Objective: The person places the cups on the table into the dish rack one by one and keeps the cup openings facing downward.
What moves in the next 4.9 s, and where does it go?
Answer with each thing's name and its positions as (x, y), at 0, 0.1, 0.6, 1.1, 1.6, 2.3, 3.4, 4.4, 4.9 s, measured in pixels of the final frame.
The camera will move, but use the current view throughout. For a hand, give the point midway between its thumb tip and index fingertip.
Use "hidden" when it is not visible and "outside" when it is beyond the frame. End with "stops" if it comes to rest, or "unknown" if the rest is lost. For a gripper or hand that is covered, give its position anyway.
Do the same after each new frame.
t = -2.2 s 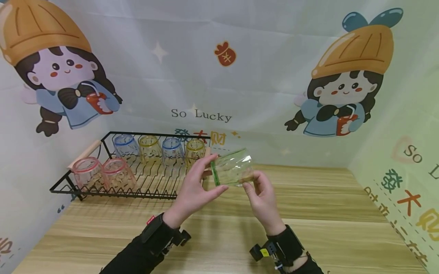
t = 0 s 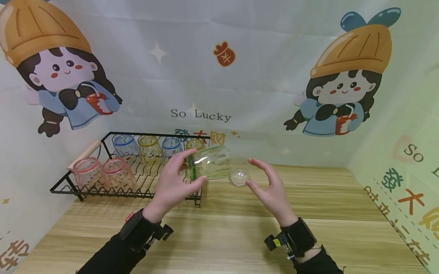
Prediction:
green glass cup: (209, 164) (208, 164) (203, 164) (194, 163) (186, 164) (179, 164) (166, 164) (155, 167) (150, 169)
left hand: (198, 162) (197, 162) (191, 161) (183, 160) (177, 160) (171, 161) (160, 157) (152, 159) (146, 160)

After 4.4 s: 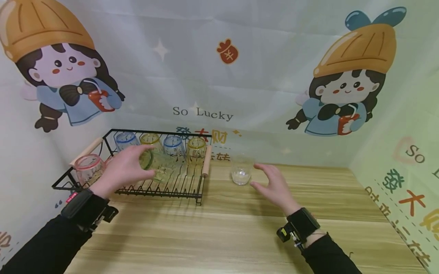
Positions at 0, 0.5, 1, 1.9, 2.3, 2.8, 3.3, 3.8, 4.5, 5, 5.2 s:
green glass cup: (157, 164) (152, 166) (152, 169) (151, 171) (150, 171) (149, 172) stops
left hand: (154, 157) (148, 158) (150, 160) (151, 164) (152, 164) (153, 162) (156, 155) (159, 154) (168, 156) (174, 160) (176, 161)
right hand: (245, 172) (242, 173) (242, 170) (237, 166) (236, 164) (235, 165) stops

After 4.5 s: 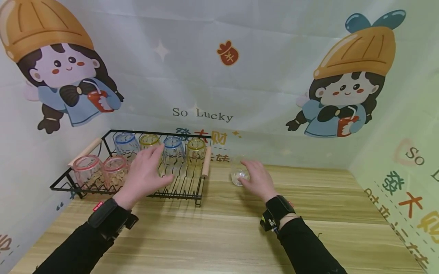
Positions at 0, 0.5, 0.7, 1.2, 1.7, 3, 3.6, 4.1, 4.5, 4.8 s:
left hand: (168, 157) (174, 161) (176, 162) (181, 166) (185, 169) (201, 168) (204, 168) (206, 169) stops
right hand: (233, 167) (233, 168) (232, 168) (231, 169) (232, 170) (240, 173) stops

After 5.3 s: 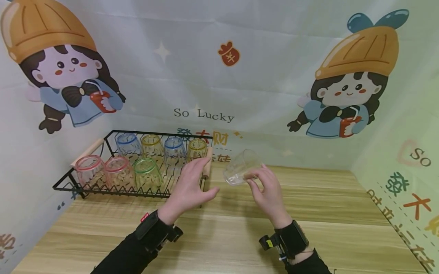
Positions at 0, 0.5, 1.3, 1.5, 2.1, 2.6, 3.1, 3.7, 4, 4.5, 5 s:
clear glass cup: (242, 167) (236, 167) (231, 167) (232, 167) (231, 168) (228, 166) (221, 166) (212, 166) (208, 166) (202, 166) (199, 165)
left hand: (210, 169) (212, 167) (214, 166) (215, 166) (216, 167) (214, 166) (209, 163) (200, 164) (196, 163) (191, 162) (189, 159)
right hand: (240, 175) (236, 175) (236, 173) (236, 173) (235, 173) (236, 169) (241, 169) (244, 170) (246, 171) (249, 172) (251, 174)

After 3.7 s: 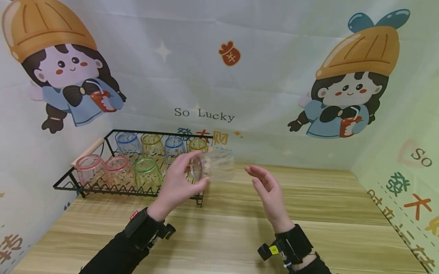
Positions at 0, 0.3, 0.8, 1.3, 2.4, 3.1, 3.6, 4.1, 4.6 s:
clear glass cup: (213, 165) (208, 166) (203, 166) (199, 165) (189, 160) (185, 162) (184, 166) (184, 168) (184, 172)
left hand: (200, 163) (196, 163) (192, 162) (189, 159) (182, 153) (179, 154) (179, 157) (179, 159) (180, 161)
right hand: (245, 170) (246, 171) (249, 172) (251, 173) (253, 176) (252, 179) (252, 180) (251, 183) (248, 187)

